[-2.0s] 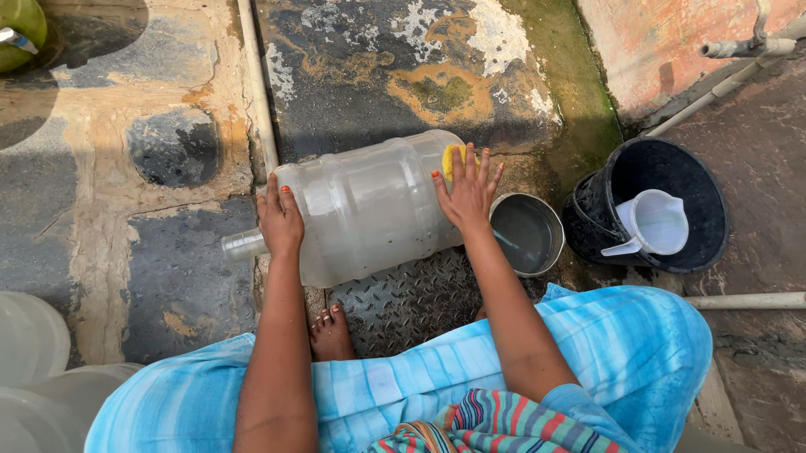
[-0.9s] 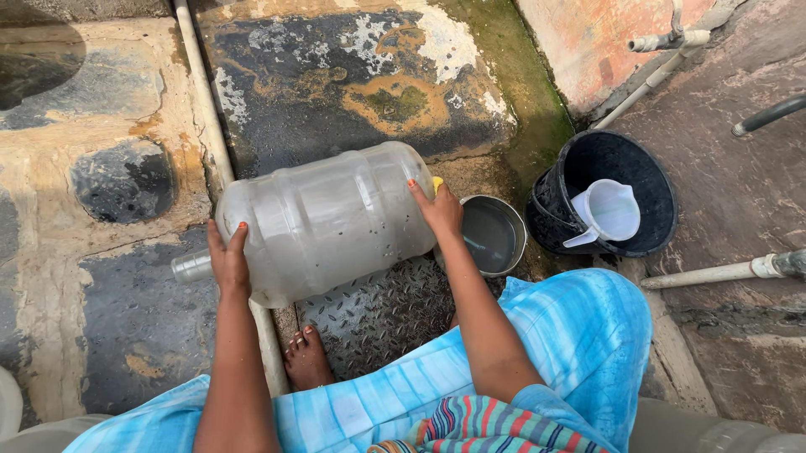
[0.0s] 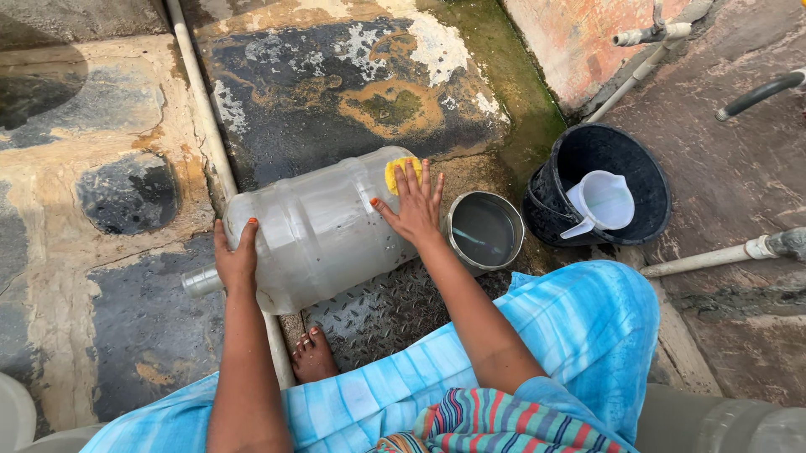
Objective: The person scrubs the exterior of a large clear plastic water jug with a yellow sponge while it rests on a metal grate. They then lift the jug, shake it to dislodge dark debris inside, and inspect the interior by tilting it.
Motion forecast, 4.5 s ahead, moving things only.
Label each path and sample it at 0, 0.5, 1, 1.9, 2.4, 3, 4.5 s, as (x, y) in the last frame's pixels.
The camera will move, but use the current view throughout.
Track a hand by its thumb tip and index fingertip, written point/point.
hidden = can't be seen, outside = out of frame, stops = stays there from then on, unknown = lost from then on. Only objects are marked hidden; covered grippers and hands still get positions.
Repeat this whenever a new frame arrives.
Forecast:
large clear plastic water jug: (322, 230) (323, 230) (333, 226) (340, 220) (338, 216) (338, 223) (344, 211)
yellow sponge: (402, 172) (403, 176) (410, 172) (369, 187) (430, 175) (405, 157) (343, 212)
left hand: (256, 223)/(217, 222) (255, 226)/(217, 222) (262, 221)/(223, 219) (264, 207)/(228, 209) (245, 209)/(229, 205) (256, 211)/(222, 221) (256, 197)/(228, 204)
right hand: (371, 203)/(396, 165) (380, 206)/(402, 169) (373, 200)/(406, 161) (330, 223)/(359, 180) (406, 197)/(438, 167) (371, 177)/(399, 151) (340, 216)/(345, 215)

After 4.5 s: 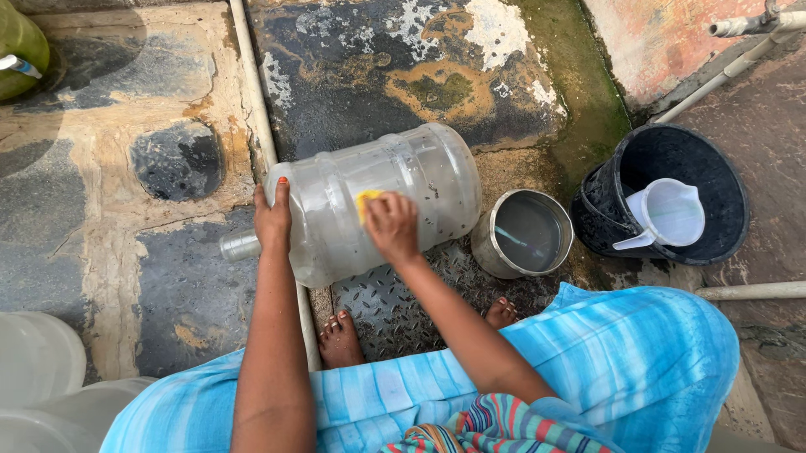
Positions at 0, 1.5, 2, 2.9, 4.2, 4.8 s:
yellow sponge: (370, 204) (344, 179) (340, 194) (353, 225) (449, 155) (406, 167)
left hand: (283, 182)/(256, 186) (296, 197)/(254, 191) stops
right hand: (367, 208)/(372, 207) (334, 201)/(331, 172) (322, 233)/(324, 194) (348, 263)/(349, 224) (422, 172)/(443, 145) (379, 198)/(395, 158)

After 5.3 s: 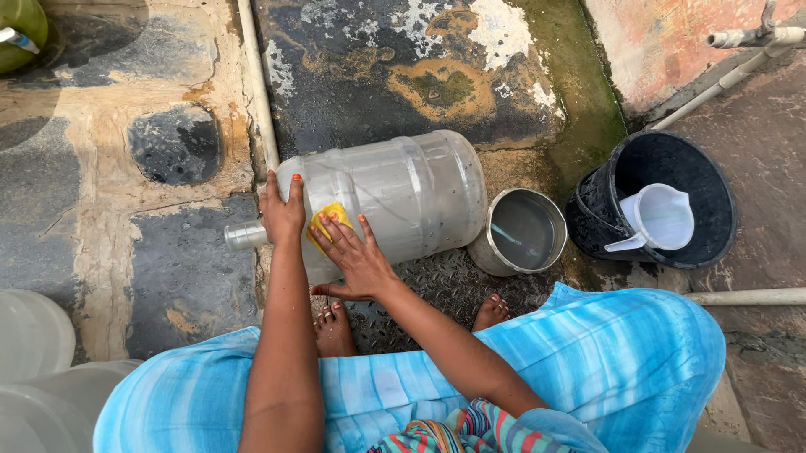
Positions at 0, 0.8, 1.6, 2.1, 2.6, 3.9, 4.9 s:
large clear plastic water jug: (382, 204) (374, 221) (377, 215) (370, 218) (374, 203) (367, 184) (331, 209)
yellow sponge: (329, 225) (471, 167) (430, 174) (473, 175) (483, 162) (454, 147) (369, 223)
left hand: (298, 179)/(268, 172) (301, 199)/(273, 183) (295, 181)/(278, 172) (287, 196)/(274, 181) (302, 195)/(262, 186) (235, 203)/(256, 211) (341, 158)/(301, 135)
right hand: (315, 282)/(319, 221) (442, 177)/(479, 162) (390, 196)/(426, 160) (448, 188)/(480, 166) (459, 157)/(495, 162) (438, 169)/(457, 146) (374, 242)/(348, 207)

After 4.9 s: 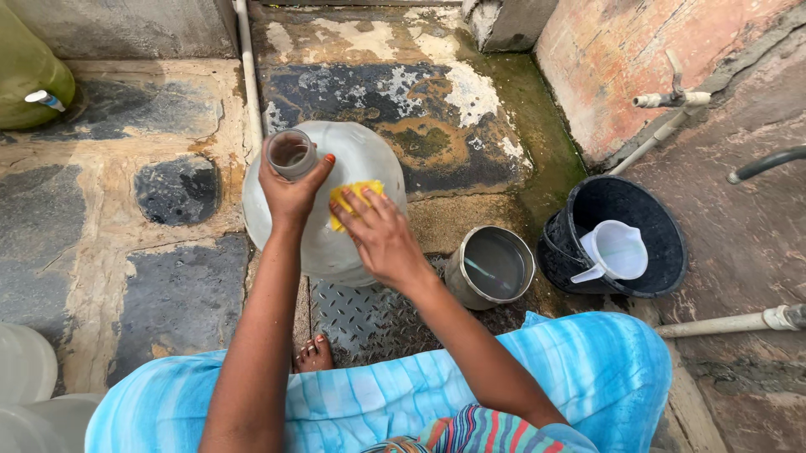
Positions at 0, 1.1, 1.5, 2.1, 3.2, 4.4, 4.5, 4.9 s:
large clear plastic water jug: (325, 199) (326, 158) (335, 182) (317, 182) (336, 200) (336, 194) (321, 170) (340, 209)
yellow sponge: (354, 201) (450, 277) stops
left hand: (333, 158)/(304, 141) (142, 197)/(112, 126) (57, 285)/(51, 208) (41, 254)/(60, 196) (214, 149)/(205, 115) (196, 145)/(197, 132) (134, 188)/(138, 165) (198, 144)/(196, 135)
right hand: (358, 227)/(338, 198) (497, 183)/(485, 181) (563, 180)/(525, 153) (602, 202)/(559, 153) (463, 206)/(454, 209) (462, 198)/(453, 206) (525, 175)/(517, 172) (458, 214)/(455, 224)

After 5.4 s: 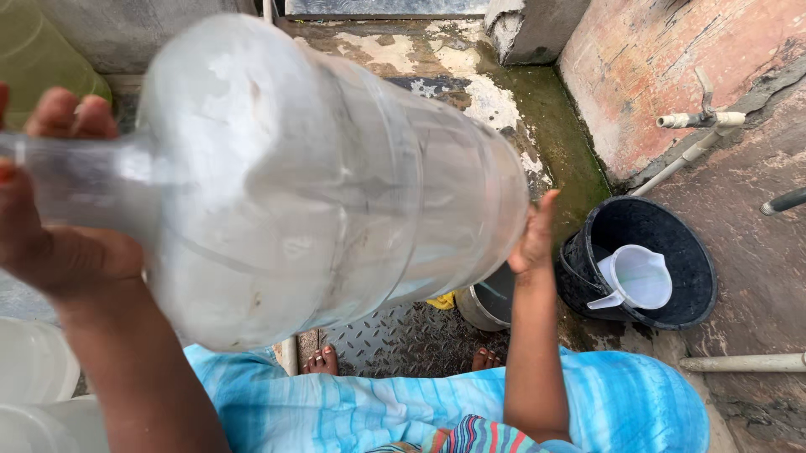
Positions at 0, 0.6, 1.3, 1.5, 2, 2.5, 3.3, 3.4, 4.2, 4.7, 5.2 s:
large clear plastic water jug: (315, 186) (318, 198) (339, 180) (347, 223) (348, 197) (317, 187) (342, 213) (334, 224) (350, 216) (374, 125) (420, 242)
left hand: (53, 213)/(39, 152) (65, 245)/(65, 203) (146, 171)/(149, 152) (199, 160)/(192, 146) (128, 173)/(131, 157) (62, 230)/(60, 201) (170, 177)/(170, 158) (185, 173)/(183, 159) (112, 170)/(96, 176) (108, 169)/(132, 156) (252, 197)/(255, 221)
right hand: (554, 201)/(500, 185) (554, 229)/(545, 188) (540, 220)/(532, 201) (476, 226)/(457, 222) (517, 225)/(493, 206) (545, 239)/(549, 192) (476, 231)/(473, 227) (468, 231)/(460, 230) (495, 202)/(494, 205) (639, 212)/(640, 114) (543, 193)/(551, 215)

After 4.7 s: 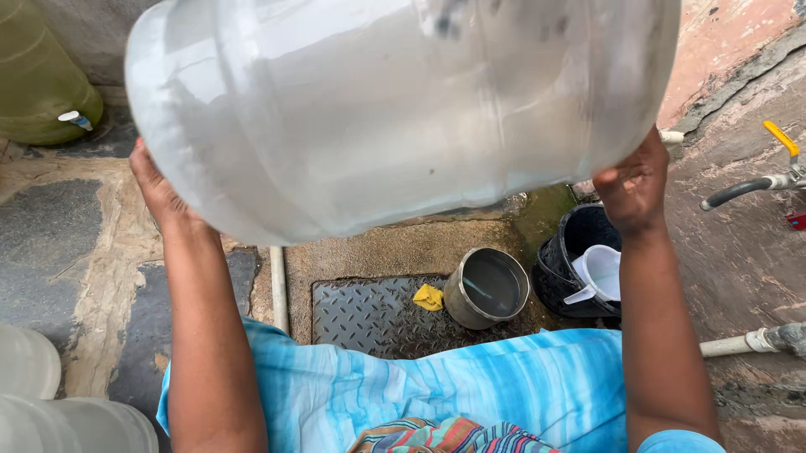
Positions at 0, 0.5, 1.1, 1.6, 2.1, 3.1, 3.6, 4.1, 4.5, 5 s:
large clear plastic water jug: (397, 107) (416, 230) (457, 119) (432, 183) (462, 124) (481, 118) (443, 224) (501, 130) (437, 250) (505, 144)
left hand: (150, 136)/(170, 129) (265, 181)/(264, 205) (176, 105)/(181, 122) (257, 163)/(246, 165) (208, 112)/(222, 131) (206, 117)/(210, 123) (298, 179)/(284, 205) (216, 116)/(218, 127) (302, 189)/(284, 217) (196, 125)/(202, 133)
right hand: (603, 171)/(602, 108) (524, 190)/(530, 212) (636, 160)/(607, 138) (567, 174)/(567, 167) (657, 168)/(642, 143) (643, 173)/(613, 147) (548, 192)/(552, 212) (652, 180)/(627, 151) (541, 202)/(540, 227) (649, 190)/(634, 150)

